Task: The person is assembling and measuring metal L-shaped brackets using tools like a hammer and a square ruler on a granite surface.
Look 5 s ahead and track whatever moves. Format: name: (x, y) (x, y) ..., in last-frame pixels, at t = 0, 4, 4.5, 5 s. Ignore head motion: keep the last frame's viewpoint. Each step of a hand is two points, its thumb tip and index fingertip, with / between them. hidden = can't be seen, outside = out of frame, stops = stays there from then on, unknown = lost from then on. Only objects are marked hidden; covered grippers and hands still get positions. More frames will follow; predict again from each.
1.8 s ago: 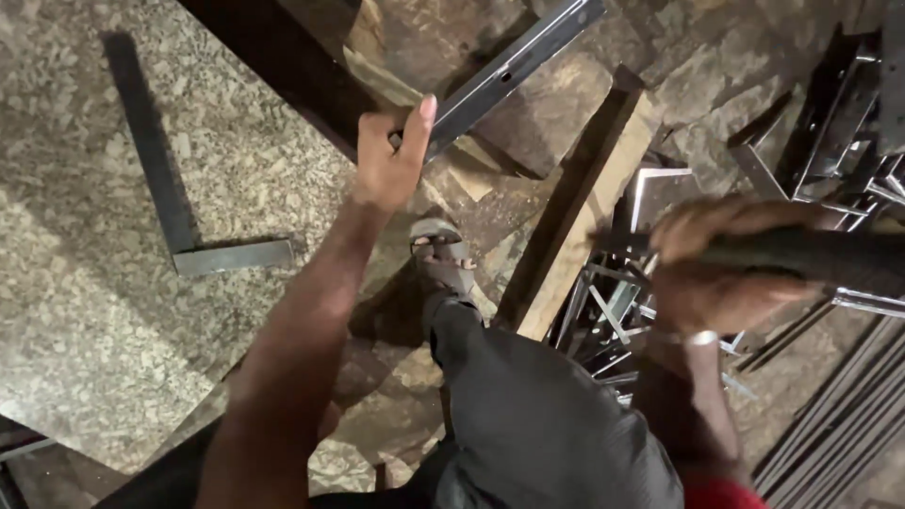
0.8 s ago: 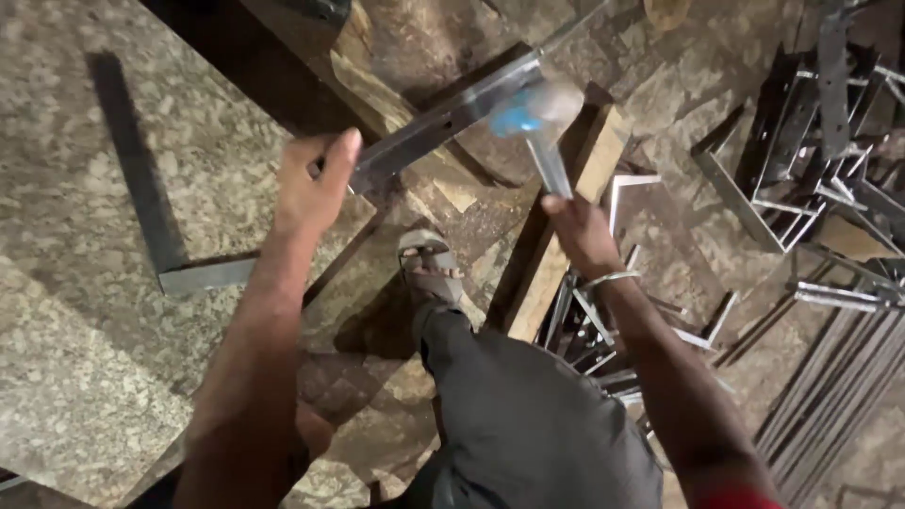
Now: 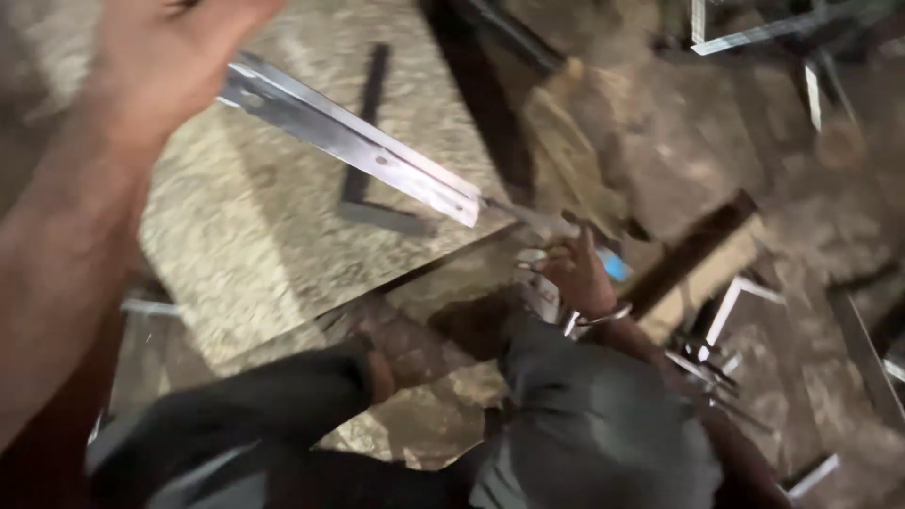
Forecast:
metal bracket with two arms: (353, 141) (127, 224) stops
left hand: outside/(266, 9) (296, 335)/(275, 281) (278, 314)/(269, 257) (218, 167)/(214, 158)

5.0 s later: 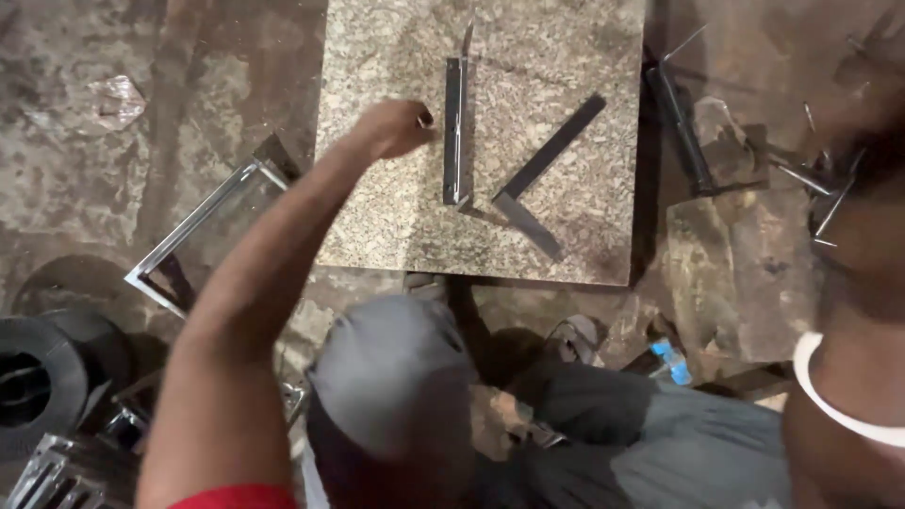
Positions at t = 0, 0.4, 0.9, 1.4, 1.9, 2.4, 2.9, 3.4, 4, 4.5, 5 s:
metal bracket with two arms: (457, 131) (457, 131) (465, 107) (475, 108) (478, 93) (482, 93) (493, 92) (502, 89) (506, 93) (507, 97) (505, 106)
L-shaped square ruler: (532, 170) (532, 203) (548, 198) (557, 147) (569, 154) (521, 138) (500, 107) (501, 107) (502, 107) (500, 110) (508, 147)
left hand: (443, 133)/(434, 126) (449, 177)/(448, 140) (450, 204)/(458, 151) (448, 209)/(459, 171) (453, 227)/(463, 158) (456, 222)/(472, 164) (453, 220)/(467, 171) (457, 223)/(473, 171) (458, 224)/(476, 175) (460, 227)/(474, 176) (466, 215)/(478, 172)

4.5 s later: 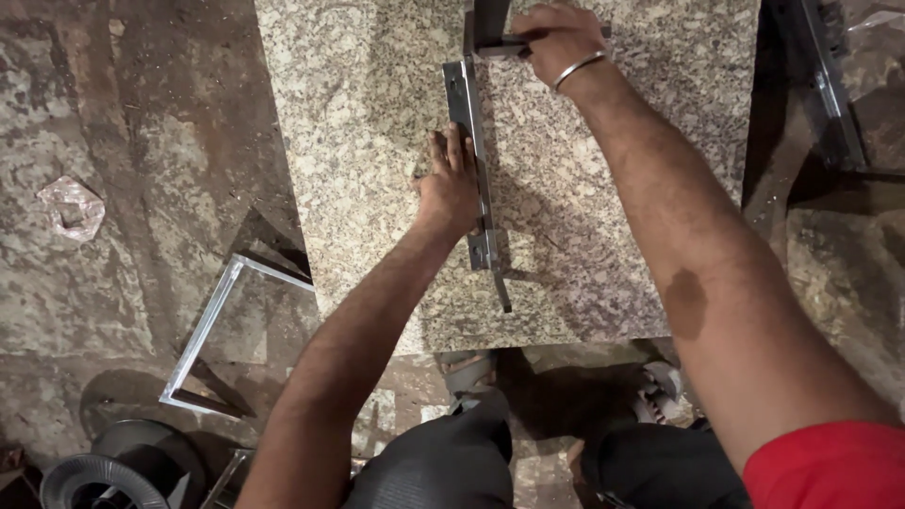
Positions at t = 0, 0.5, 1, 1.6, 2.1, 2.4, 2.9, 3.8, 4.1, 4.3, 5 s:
metal bracket with two arms: (470, 164) (477, 161) (491, 139) (493, 138) (493, 138) (499, 137) (489, 141) (479, 143) (482, 134) stops
L-shaped square ruler: (492, 24) (518, 75) (564, 245) (544, 229) (552, 232) (547, 231) (652, 140) (606, 124) stops
left hand: (469, 227)/(473, 146) (475, 199)/(479, 135) (481, 185)/(478, 87) (481, 177)/(476, 84) (483, 177)/(473, 88) (488, 187)/(478, 92) (484, 186)/(455, 143) (456, 177)/(442, 159) (485, 180)/(474, 151) (486, 164)/(473, 120) (484, 165)/(472, 134)
right hand: (522, 48)/(522, 39) (551, 92)/(555, 80) (559, 224)/(563, 218) (561, 225)/(555, 220) (559, 225)/(557, 222) (564, 231)/(565, 232) (571, 221)/(588, 205) (504, 249)/(509, 229) (502, 244)/(508, 230) (507, 244)/(509, 228) (514, 244)/(514, 229)

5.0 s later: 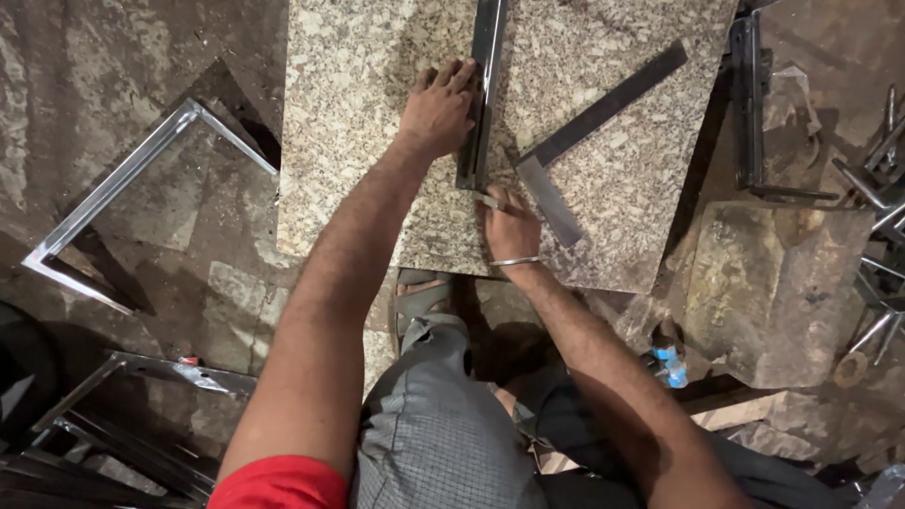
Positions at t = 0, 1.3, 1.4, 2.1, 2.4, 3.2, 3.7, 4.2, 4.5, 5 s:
blue-headed hammer: (663, 369) (663, 369) (663, 369) (663, 369) (663, 369) (602, 312) (628, 363) (754, 308) outside (893, 335)
metal bracket with two arms: (484, 92) (523, 170) (522, 173) (788, 327) (886, 351) (748, 285) (727, 286) (721, 279) (738, 279) (736, 274)
left hand: (473, 123)/(467, 92) (509, 148)/(486, 93) (489, 144)/(492, 137) (745, 254)/(689, 245) outside/(900, 333) (700, 277)/(672, 277) (691, 250)/(660, 256) (690, 251)/(657, 260) (694, 252)/(668, 262) (685, 255)/(656, 264)
right hand: (486, 203)/(490, 188) (613, 231)/(604, 226) (597, 246)/(588, 241) outside (885, 375)/(869, 360) (553, 333)/(577, 334) (597, 396)/(591, 399) (703, 354)/(685, 369) (864, 420)/(831, 403) (786, 388)/(766, 382)

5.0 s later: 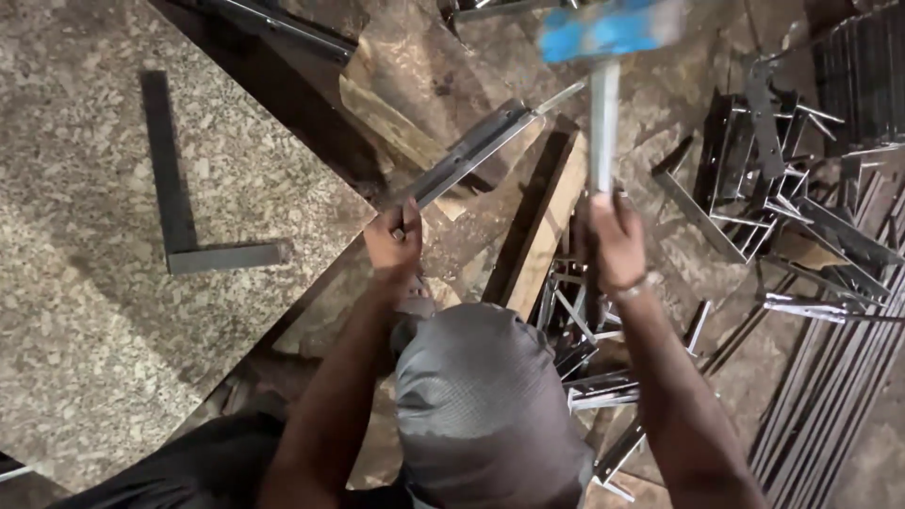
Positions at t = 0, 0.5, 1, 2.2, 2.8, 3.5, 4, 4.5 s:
blue-headed hammer: (605, 78) (529, 135) (743, 125) (463, 281) (544, 386) (544, 386) (544, 386) (500, 288)
metal bracket with two arms: (470, 156) (465, 179) (472, 167) (486, 179) (345, 235) (348, 320) (435, 199) (462, 243)
left hand: (411, 200)/(407, 227) (402, 204)/(399, 216) (407, 210)/(404, 220) (401, 169)/(405, 180) (192, 137)/(160, 124) (176, 297)/(85, 183) (456, 240)/(451, 247) (455, 292)/(433, 270)
right hand: (597, 203)/(586, 208) (546, 202)/(557, 216) (623, 198)/(615, 184) (547, 267)/(536, 268) (494, 262)/(486, 245) (419, 334)/(357, 307) (479, 304)/(475, 246) (530, 310)/(532, 290)

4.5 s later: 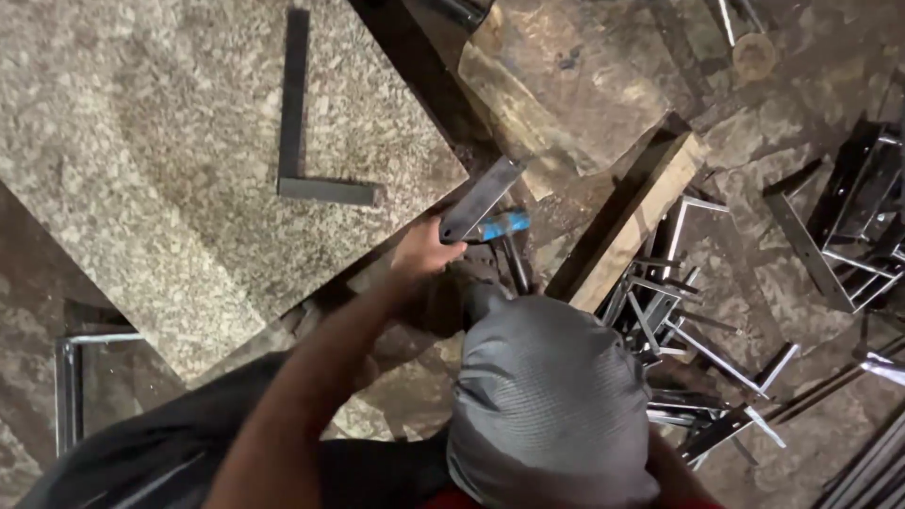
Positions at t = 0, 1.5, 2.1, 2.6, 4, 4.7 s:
blue-headed hammer: (509, 246) (550, 146) (530, 180) (527, 256) hidden hidden
metal bracket with two arms: (481, 198) (474, 185) (442, 164) (298, 160) (224, 235) (228, 234)
L-shaped square ruler: (293, 122) (293, 122) (293, 122) (293, 122) (293, 122) (305, 189)
left hand: (465, 245)/(448, 222) (461, 232)/(440, 221) (442, 214)/(426, 203) (268, 243)/(255, 245) (277, 287)/(211, 214) (270, 279)/(189, 207)
right hand: (542, 281)/(549, 262) (562, 216)/(559, 227) (531, 226)/(534, 233) (502, 176)/(495, 172) (320, 309)/(292, 308) (337, 260)/(323, 237)

